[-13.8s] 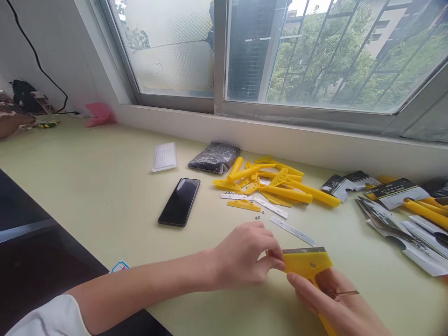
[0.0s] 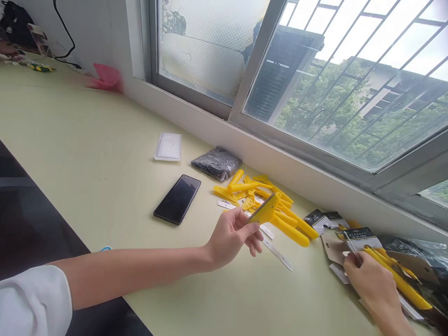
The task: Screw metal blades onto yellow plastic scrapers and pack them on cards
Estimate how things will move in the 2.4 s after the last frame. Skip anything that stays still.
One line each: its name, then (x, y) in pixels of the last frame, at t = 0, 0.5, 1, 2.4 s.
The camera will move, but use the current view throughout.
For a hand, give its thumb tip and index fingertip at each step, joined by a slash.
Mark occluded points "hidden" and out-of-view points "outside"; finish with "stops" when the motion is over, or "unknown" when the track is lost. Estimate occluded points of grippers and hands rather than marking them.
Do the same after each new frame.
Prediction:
yellow plastic scraper with blade: (277, 220) (267, 210) (272, 219) (268, 224)
thin metal screwdriver: hidden (327, 240) hidden (320, 253)
left hand: (261, 223)/(248, 227) (250, 214)/(243, 218) (255, 220)/(245, 223) (247, 225)/(243, 223)

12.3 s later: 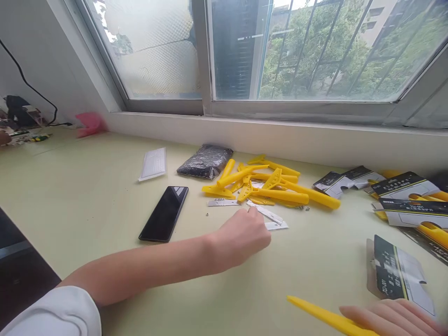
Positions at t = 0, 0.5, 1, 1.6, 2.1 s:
long metal blade: (265, 212) (330, 250) outside outside outside
left hand: (244, 237)/(247, 243) (283, 249)/(286, 256) (287, 319)/(343, 335) (272, 315)/(326, 328) (271, 309)/(325, 321)

